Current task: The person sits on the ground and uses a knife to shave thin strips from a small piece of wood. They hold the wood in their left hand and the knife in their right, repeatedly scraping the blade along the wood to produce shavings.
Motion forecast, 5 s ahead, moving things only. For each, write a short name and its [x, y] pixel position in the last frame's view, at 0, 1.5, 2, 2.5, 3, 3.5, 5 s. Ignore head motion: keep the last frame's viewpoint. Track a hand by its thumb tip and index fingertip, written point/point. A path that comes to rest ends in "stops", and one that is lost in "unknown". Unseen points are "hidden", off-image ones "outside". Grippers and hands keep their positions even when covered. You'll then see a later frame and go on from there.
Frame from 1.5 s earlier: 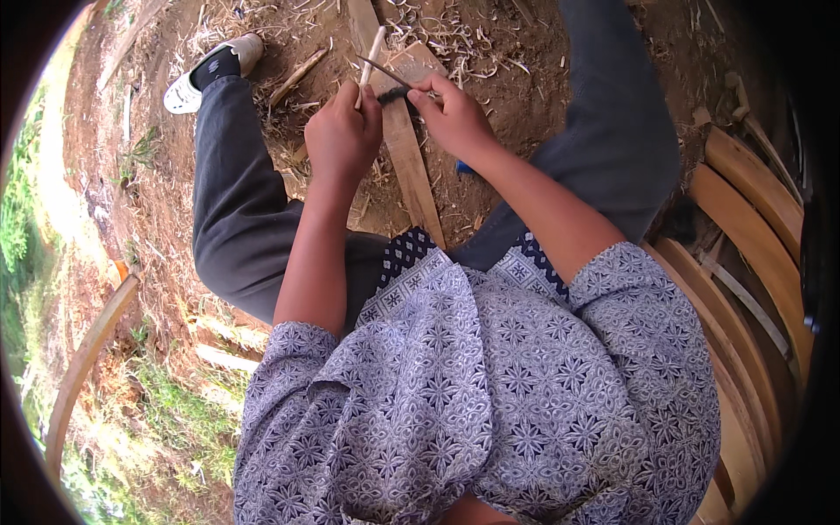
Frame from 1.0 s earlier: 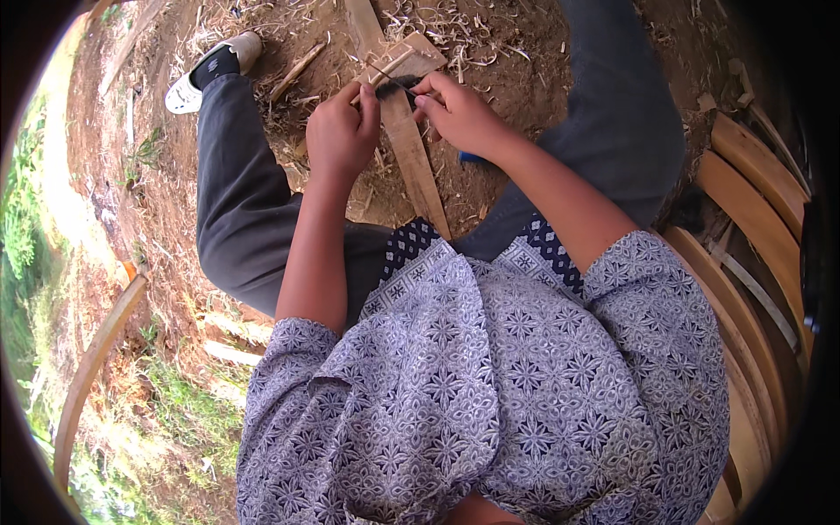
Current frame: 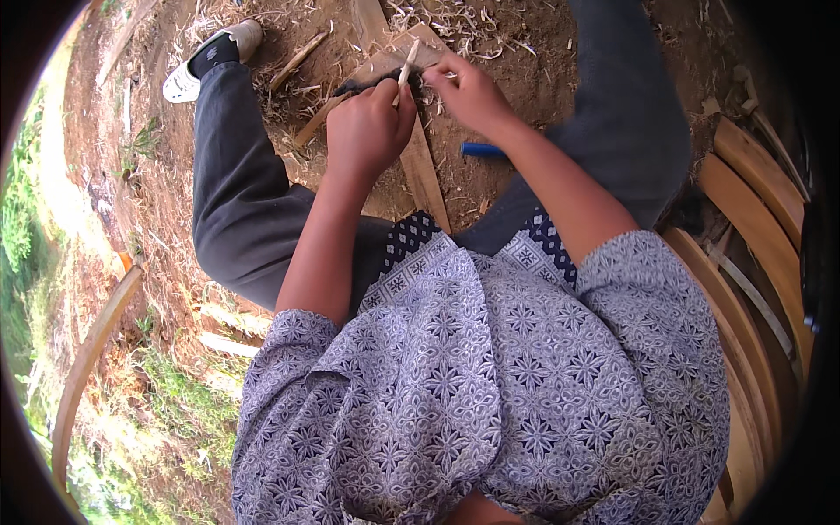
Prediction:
small wooden-handled knife: [423, 71] [431, 65] [426, 72] [411, 75] [400, 77] [422, 92] [421, 66]
right hand: [423, 76]/[430, 77] [434, 73]/[446, 77] [423, 84]/[430, 86] [420, 81]/[431, 85] [413, 78]/[422, 83] [425, 96]/[437, 98] [422, 71]/[434, 75]

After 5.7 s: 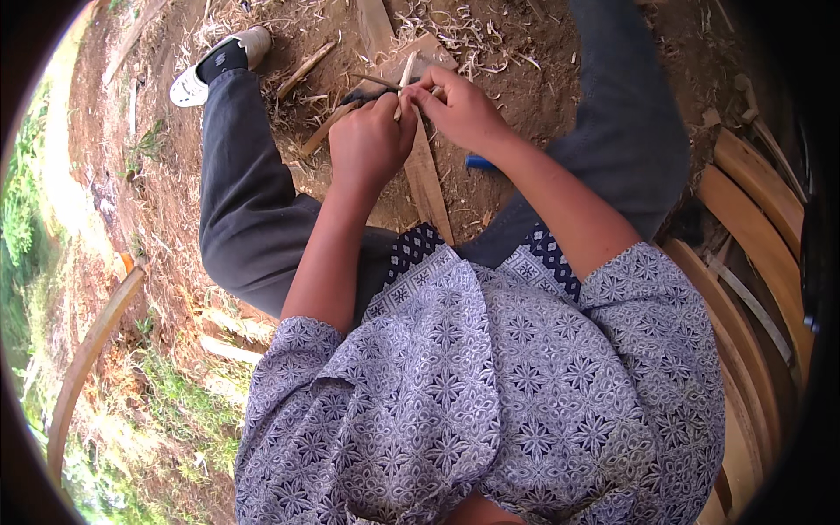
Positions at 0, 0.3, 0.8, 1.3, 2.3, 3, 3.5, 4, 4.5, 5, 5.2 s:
thin pale wooden stick: [404, 83] [405, 80] [407, 75] [388, 81] [387, 77] [396, 78] [403, 93] [400, 103] [407, 93] stops
small wooden-handled knife: [399, 88] [442, 77] [443, 66] [437, 63] [432, 55] [456, 52] [508, 82] [494, 120] [520, 123] [490, 110] [444, 84]
left hand: [411, 102]/[395, 119] [408, 101]/[392, 117] [409, 97]/[394, 112] [375, 89]/[369, 99] [379, 92]/[376, 92] [397, 87]/[389, 94] [404, 105]/[391, 102] [399, 120]/[383, 122] [408, 107]/[391, 112] [415, 127]/[397, 134] [425, 123]/[407, 132]
right hand: [421, 87]/[432, 90] [443, 80]/[455, 85] [434, 69]/[448, 76] [422, 69]/[439, 70] [409, 57]/[409, 59] [448, 51]/[460, 48] [485, 71]/[495, 65] [482, 90]/[487, 88] [502, 88]/[501, 83] [471, 91]/[467, 85] [451, 93]/[451, 90]

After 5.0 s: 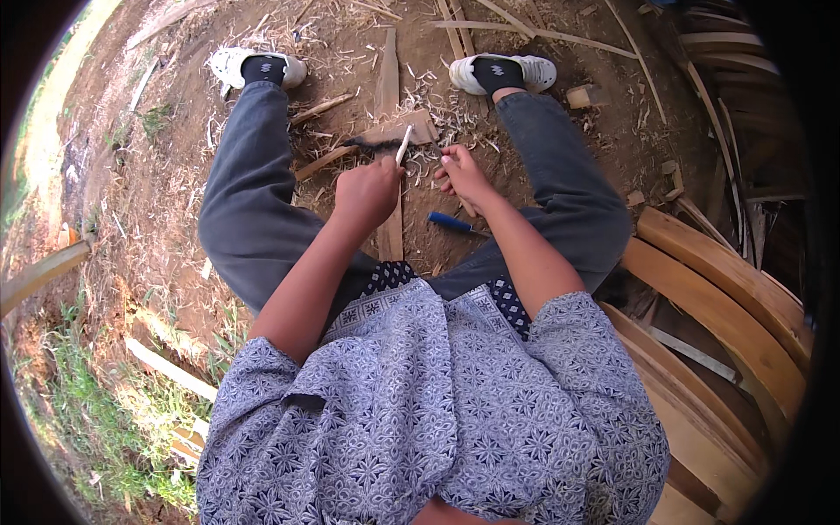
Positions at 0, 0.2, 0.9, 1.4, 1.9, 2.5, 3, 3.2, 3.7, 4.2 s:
small wooden-handled knife: [454, 177] [424, 149] [420, 147] [421, 148] [415, 134] [429, 144] [429, 144] [427, 141] stops
left hand: [400, 172]/[384, 175] [409, 169]/[394, 174] [416, 161]/[398, 169] [412, 155]/[394, 168] [414, 153]/[398, 168] [416, 157]/[399, 168] [426, 161]/[408, 171] [425, 161]/[407, 171] [419, 154]/[401, 168] [418, 155]/[400, 170]
right hand: [443, 159]/[440, 155] [428, 157]/[428, 156] [420, 149]/[434, 150] [423, 148]/[440, 150] [415, 136]/[432, 139] [432, 145]/[449, 149] [432, 145]/[451, 147] [430, 141]/[447, 144] stops

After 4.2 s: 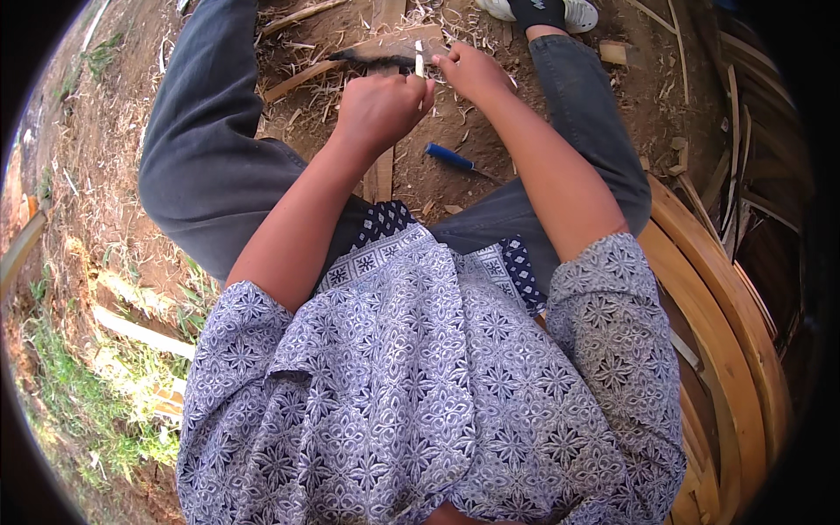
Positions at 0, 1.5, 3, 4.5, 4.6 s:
small wooden-handled knife: [430, 59] [437, 55] [446, 73] [429, 59] [428, 61]
right hand: [434, 60]/[452, 66] [440, 57]/[455, 65] [442, 72]/[452, 85] [431, 61]/[450, 72] [430, 63]/[449, 74]

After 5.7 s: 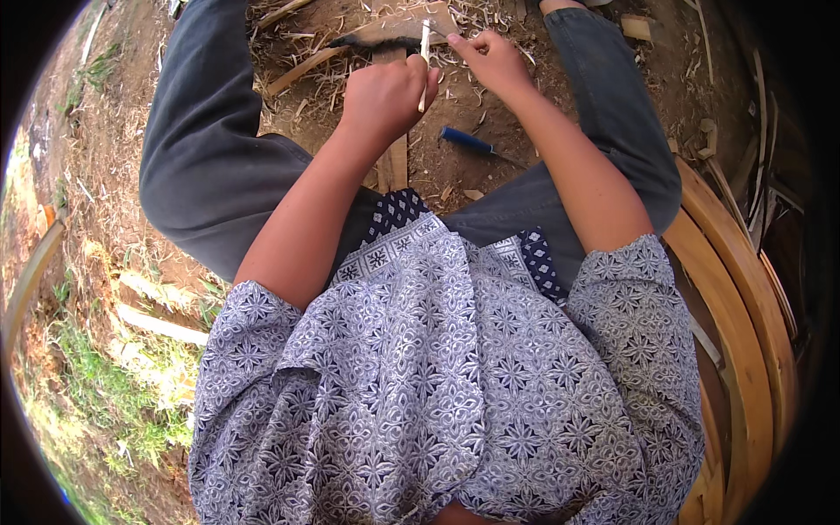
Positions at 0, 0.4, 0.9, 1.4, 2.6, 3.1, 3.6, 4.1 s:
thin pale wooden stick: [424, 62] [425, 62] [422, 66] [423, 64] [406, 51] [404, 49] [396, 44] [405, 48]
small wooden-handled knife: [446, 37] [431, 40] [429, 33] [429, 25] [432, 28] [431, 17] [417, 34] [426, 29]
left hand: [436, 71]/[409, 82] [437, 75]/[409, 83] [433, 77]/[406, 86] [434, 74]/[406, 83] [412, 54]/[399, 67] [409, 52]/[397, 69] [397, 42]/[392, 58] [413, 49]/[401, 66]
right hand: [447, 41]/[472, 54] [433, 46]/[459, 52] [427, 36]/[453, 43] [427, 29]/[452, 39] [433, 31]/[451, 37] [432, 21]/[451, 29] [418, 41]/[445, 45] [426, 33]/[454, 46]

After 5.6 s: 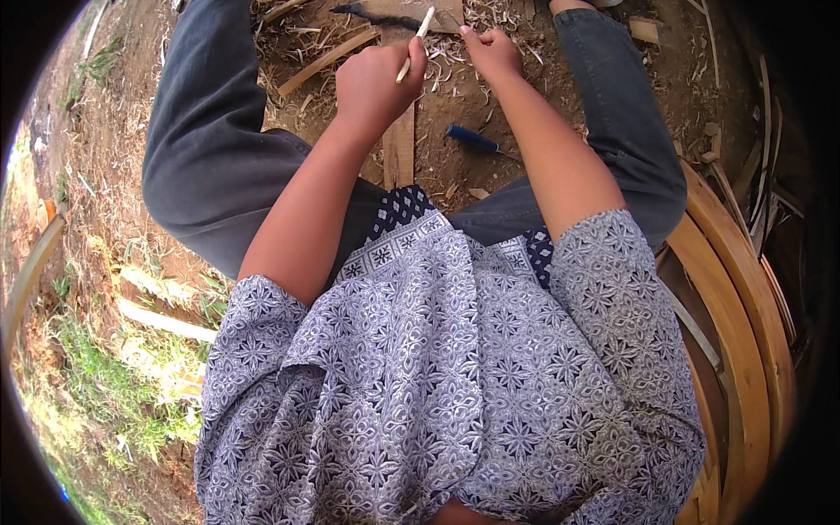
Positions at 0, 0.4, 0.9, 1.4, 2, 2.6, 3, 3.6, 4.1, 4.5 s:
small wooden-handled knife: [459, 26] [432, 38] [439, 25] [446, 39] [450, 24] [441, 30] [459, 22] [425, 22] [437, 41] [439, 23]
left hand: [421, 45]/[407, 66] [423, 45]/[409, 59] [430, 58]/[410, 75] [435, 59]/[411, 75] [438, 58]/[415, 77] [431, 48]/[400, 71] [430, 47]/[405, 56] [437, 73]/[436, 63] [433, 69]/[429, 62] [433, 74]/[436, 68]
right hand: [460, 31]/[476, 47] [434, 45]/[456, 55] [440, 31]/[461, 44] [449, 46]/[473, 52] [451, 27]/[469, 41] [440, 34]/[466, 47] [458, 27]/[475, 37] [426, 28]/[446, 36] [440, 47]/[467, 52] [441, 28]/[468, 37]

